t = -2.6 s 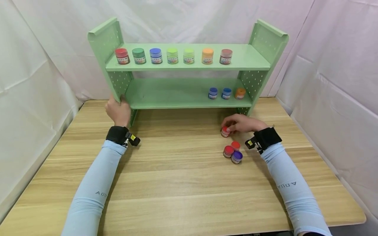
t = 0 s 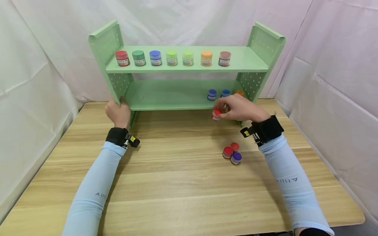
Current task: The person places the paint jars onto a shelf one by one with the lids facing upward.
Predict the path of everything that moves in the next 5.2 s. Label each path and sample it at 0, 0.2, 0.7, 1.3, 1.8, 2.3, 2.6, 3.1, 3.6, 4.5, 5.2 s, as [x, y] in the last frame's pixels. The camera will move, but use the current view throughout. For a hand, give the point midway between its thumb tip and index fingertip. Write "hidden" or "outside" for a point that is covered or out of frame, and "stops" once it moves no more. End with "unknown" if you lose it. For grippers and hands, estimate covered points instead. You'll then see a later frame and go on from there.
small red paint jar: [216, 115] [212, 110] [200, 100] [198, 97] [199, 95] stops
right hand: [217, 114] [212, 110] [199, 100] [196, 96] [196, 94] [197, 93] [197, 90] [204, 87] [216, 105] [230, 140] [233, 147]

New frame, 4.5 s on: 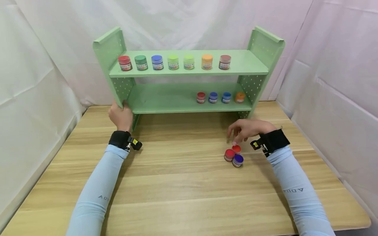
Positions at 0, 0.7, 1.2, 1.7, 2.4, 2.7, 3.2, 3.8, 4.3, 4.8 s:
small orange-red paint jar: [236, 150] [235, 148] [236, 148] [232, 139] [229, 134] [228, 133] [228, 132] [228, 132] [227, 130] [223, 127]
right hand: [232, 143] [235, 149] [235, 149] [233, 137] [229, 128] [230, 131] [228, 132] [228, 133] [226, 131] [223, 128]

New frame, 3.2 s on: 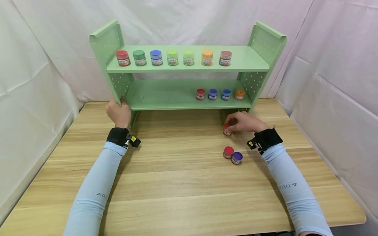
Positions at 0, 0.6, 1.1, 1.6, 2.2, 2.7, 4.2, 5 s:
small orange-red paint jar: [227, 130] [227, 130] [226, 128] [223, 125] [206, 109] [190, 101] [187, 94] [187, 94]
right hand: [227, 129] [227, 131] [226, 129] [223, 125] [205, 109] [188, 102] [185, 89] [209, 104]

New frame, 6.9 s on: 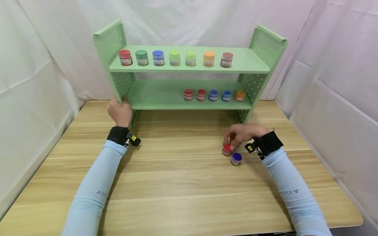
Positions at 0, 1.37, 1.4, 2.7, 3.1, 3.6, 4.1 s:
small crimson paint jar: [227, 150] [226, 134] [226, 134] [225, 133] [224, 131] [205, 118] [181, 104]
right hand: [231, 148] [226, 132] [226, 133] [225, 135] [223, 133] [204, 118] [179, 105]

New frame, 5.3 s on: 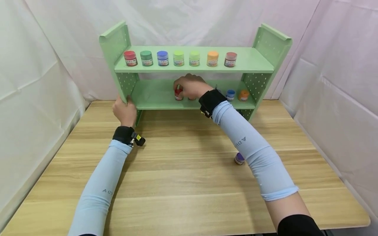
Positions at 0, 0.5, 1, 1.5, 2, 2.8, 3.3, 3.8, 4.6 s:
small purple paint jar: [239, 159] [239, 159] [239, 159] [239, 159] [239, 159] [239, 156] [237, 149] [232, 141] [230, 135]
right hand: [176, 94] [175, 93] [187, 88] [210, 117] [231, 149] [235, 154] [234, 145] [233, 140] [230, 134]

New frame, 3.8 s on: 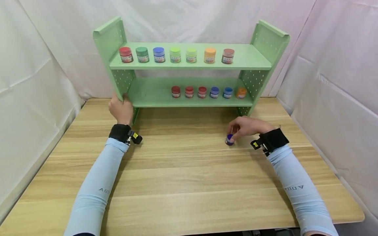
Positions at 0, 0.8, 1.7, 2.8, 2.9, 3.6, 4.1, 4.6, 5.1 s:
small purple paint jar: [230, 139] [227, 132] [226, 131] [222, 125] [221, 124] [205, 122] [192, 124] [175, 122] [165, 108]
right hand: [230, 138] [227, 132] [226, 130] [222, 125] [221, 125] [205, 124] [190, 126] [174, 123] [164, 108]

